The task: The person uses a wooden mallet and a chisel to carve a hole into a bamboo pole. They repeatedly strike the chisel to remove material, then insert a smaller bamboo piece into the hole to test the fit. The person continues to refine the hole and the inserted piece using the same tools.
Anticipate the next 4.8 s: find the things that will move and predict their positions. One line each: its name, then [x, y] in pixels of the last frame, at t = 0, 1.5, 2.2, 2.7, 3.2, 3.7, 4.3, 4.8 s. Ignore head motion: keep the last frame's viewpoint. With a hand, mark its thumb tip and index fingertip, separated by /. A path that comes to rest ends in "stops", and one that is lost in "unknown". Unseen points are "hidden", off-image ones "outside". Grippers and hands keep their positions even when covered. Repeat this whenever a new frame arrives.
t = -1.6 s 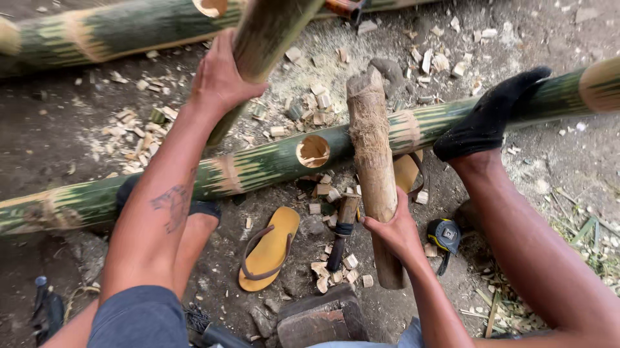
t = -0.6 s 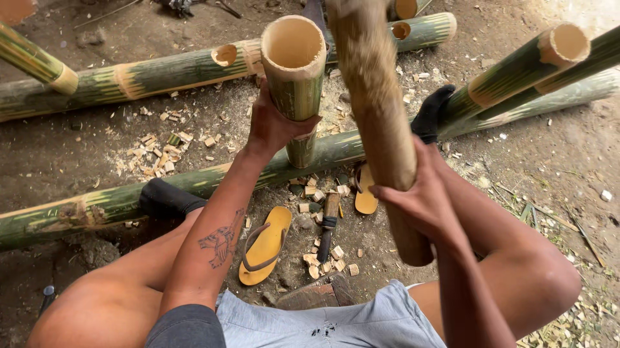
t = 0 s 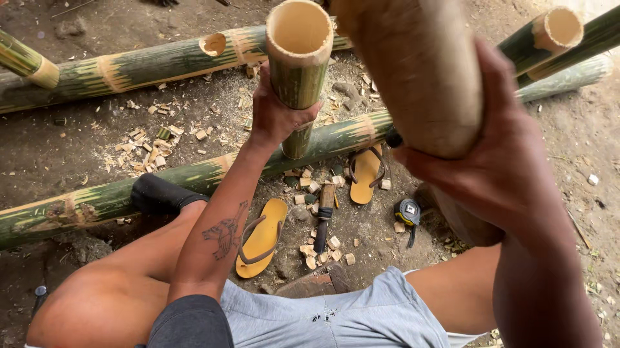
short green bamboo tube: [298, 79] [298, 75] [298, 85] [299, 92] [298, 95] [296, 98] [304, 89] [307, 89]
wooden log mallet: [421, 87] [383, 80] [402, 91] [375, 97] [365, 96] [357, 96] [399, 88] [428, 75]
left hand: [323, 105]/[288, 62] [322, 104]/[288, 59] [327, 93]/[283, 40] [329, 96]/[295, 50] [325, 99]/[289, 50] [329, 102]/[295, 56] [328, 104]/[301, 61] [331, 107]/[303, 62]
right hand: [399, 156]/[464, 42] [385, 138]/[441, 14] [396, 170]/[446, 50] [376, 161]/[408, 58] [383, 160]/[414, 69] [373, 157]/[397, 61] [378, 147]/[424, 35] [385, 134]/[434, 23]

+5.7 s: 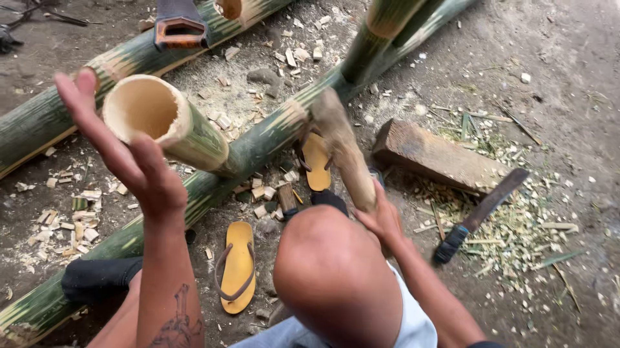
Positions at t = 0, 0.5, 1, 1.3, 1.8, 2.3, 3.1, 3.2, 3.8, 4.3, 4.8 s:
short green bamboo tube: [172, 128] [214, 126] [166, 142] [264, 95] [423, 83] outside stops
wooden log mallet: [346, 155] [346, 109] stops
long bamboo pole with dark green pegs: [211, 182] [211, 182] [201, 178] [237, 146] [320, 108] [342, 112] [113, 106] stops
left hand: [155, 132]/[87, 89] [231, 158]/[187, 111] [161, 252]/[140, 211] [210, 215]/[186, 174] [292, 163]/[274, 127] [277, 178]/[268, 150] [166, 139]/[172, 137] [142, 148]/[149, 147] outside outside outside
right hand: [356, 208]/[377, 171] [273, 175]/[272, 123] [173, 176]/[169, 116] [251, 135]/[249, 102] [417, 110]/[433, 90] [431, 169]/[430, 165] [155, 163]/[135, 145] [125, 171]/[111, 158] outside outside outside

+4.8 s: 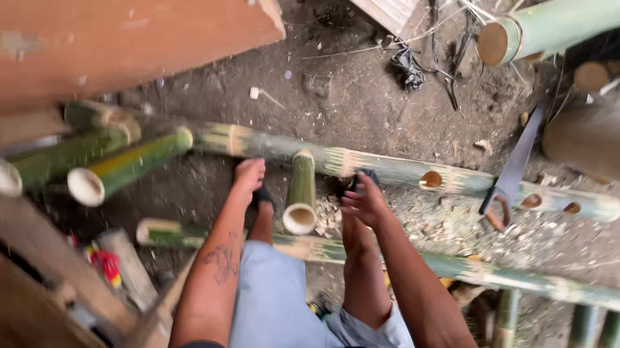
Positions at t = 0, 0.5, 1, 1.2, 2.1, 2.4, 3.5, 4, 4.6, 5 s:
short green bamboo tube with pale tapered end: [301, 191] [329, 183] [326, 197] [328, 181] [332, 200] [330, 199] [363, 207] [348, 208] [345, 208] [303, 206]
left hand: [258, 164]/[258, 165] [327, 181]/[327, 193] [323, 187]/[327, 196] [323, 186]/[329, 197] [305, 198]/[301, 211] [322, 179]/[316, 189] [353, 200]/[350, 209] [339, 201]/[339, 211] [342, 205]/[339, 214] [275, 201]/[283, 204]
right hand: [350, 174]/[345, 182] [323, 188]/[314, 194] [320, 195]/[309, 202] [311, 202]/[302, 209] [356, 193]/[352, 190] [323, 198]/[311, 206] [363, 205]/[364, 200] [335, 222]/[330, 223] [346, 199]/[351, 201] [298, 218]/[304, 205]

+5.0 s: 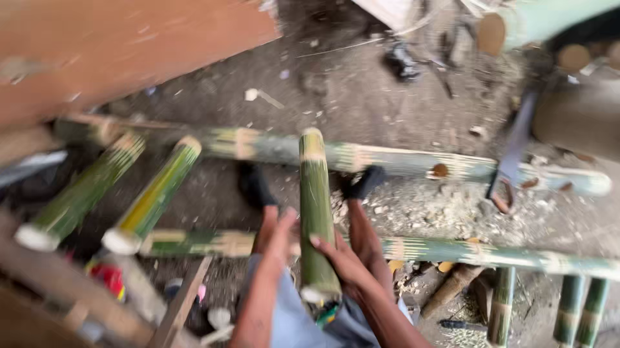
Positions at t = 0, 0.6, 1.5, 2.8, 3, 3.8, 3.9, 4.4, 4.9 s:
short green bamboo tube: [501, 306] [501, 306] [501, 306] [501, 306] [501, 306] [501, 306] [501, 306] [501, 306] outside
long bamboo pole with dark green pegs: [407, 249] [407, 249] [407, 249] [407, 249] [407, 249] [387, 239] [389, 233] [404, 249] [414, 244]
short green bamboo tube with pale tapered end: [316, 215] [216, 196] [358, 303] outside outside outside outside outside outside
long bamboo pole with open holes and pegs: [349, 158] [348, 179] [334, 140] stops
left hand: [289, 200]/[297, 201] [184, 141]/[153, 140] [330, 265]/[328, 262] [374, 324]/[374, 318] [377, 299]/[377, 288] [374, 289]/[383, 275] [371, 288]/[382, 276] [375, 275]/[382, 265] [382, 283]/[399, 265]
right hand: [311, 221]/[316, 205] [239, 203]/[246, 203] [346, 301]/[329, 287] outside outside outside outside outside/[411, 333] outside/[428, 339]

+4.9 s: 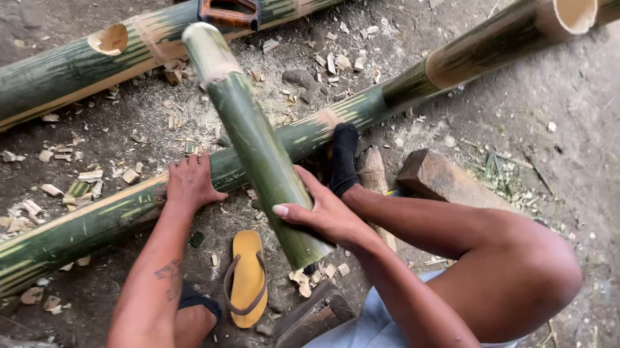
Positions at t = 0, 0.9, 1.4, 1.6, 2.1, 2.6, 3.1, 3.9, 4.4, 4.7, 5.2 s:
short green bamboo tube: [484, 48] [451, 35] [476, 61] [476, 61] [476, 61] [476, 61] [476, 61] [476, 61] [491, 34] [488, 34] [493, 37]
long bamboo pole with dark green pegs: [291, 143] [292, 136] [284, 148] [281, 143] [273, 153] [286, 143] [286, 143] [286, 143] [290, 140] [290, 140] [285, 141]
short green bamboo tube with pale tapered end: [257, 145] [287, 139] [278, 140] [273, 139] [273, 140] [201, 166] [163, 131] [157, 104] [150, 102] [142, 106] [161, 102]
small yellow pencil: hidden hidden hidden hidden hidden hidden [320, 194] [287, 169] [288, 122] hidden hidden
left hand: [227, 200]/[204, 153] [257, 190]/[234, 155] [257, 195]/[232, 156] [255, 192]/[231, 153] [257, 188]/[236, 150] [191, 133]/[188, 127] [191, 135]/[156, 111] [204, 126]/[157, 102] [203, 125]/[153, 100] [197, 127]/[152, 106] [219, 134]/[174, 105]
right hand: [278, 210]/[286, 166] [303, 195]/[308, 162] [292, 196]/[297, 166] [296, 195]/[298, 164] [296, 202]/[298, 164] [301, 184]/[297, 179] [314, 203]/[318, 199] [285, 176]/[285, 170] [279, 161]/[265, 130] [282, 172]/[262, 130] [281, 168]/[260, 130]

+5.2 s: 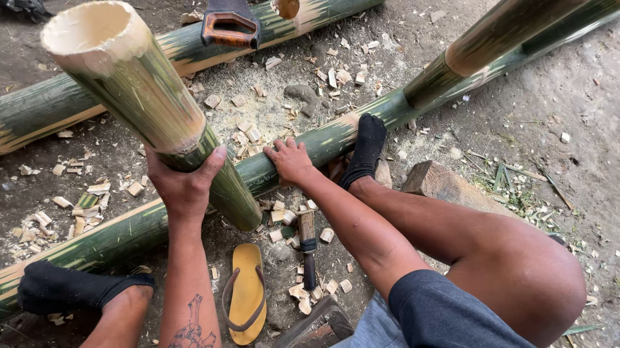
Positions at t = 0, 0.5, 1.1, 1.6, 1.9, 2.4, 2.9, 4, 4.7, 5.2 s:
short green bamboo tube: [480, 46] [464, 53] stops
short green bamboo tube with pale tapered end: [165, 121] [156, 115] [183, 116] [183, 117] [226, 115] [245, 112] [250, 110] [255, 111] [252, 103] [292, 87]
left hand: [219, 149]/[177, 123] [204, 142]/[176, 115] [225, 160]/[190, 117] [238, 139]/[181, 96] [269, 138]/[229, 97] [284, 135]/[240, 90] [291, 134]/[246, 86] [292, 135]/[248, 86] [291, 136]/[252, 86] [306, 137]/[254, 79]
right hand: [286, 184]/[265, 147] [268, 168]/[266, 163] [251, 200]/[250, 153] [276, 180]/[286, 143] [268, 188]/[276, 145] [263, 187]/[281, 142] [267, 186]/[279, 147] [266, 186]/[275, 151] [267, 182]/[278, 146] [278, 169]/[278, 148]

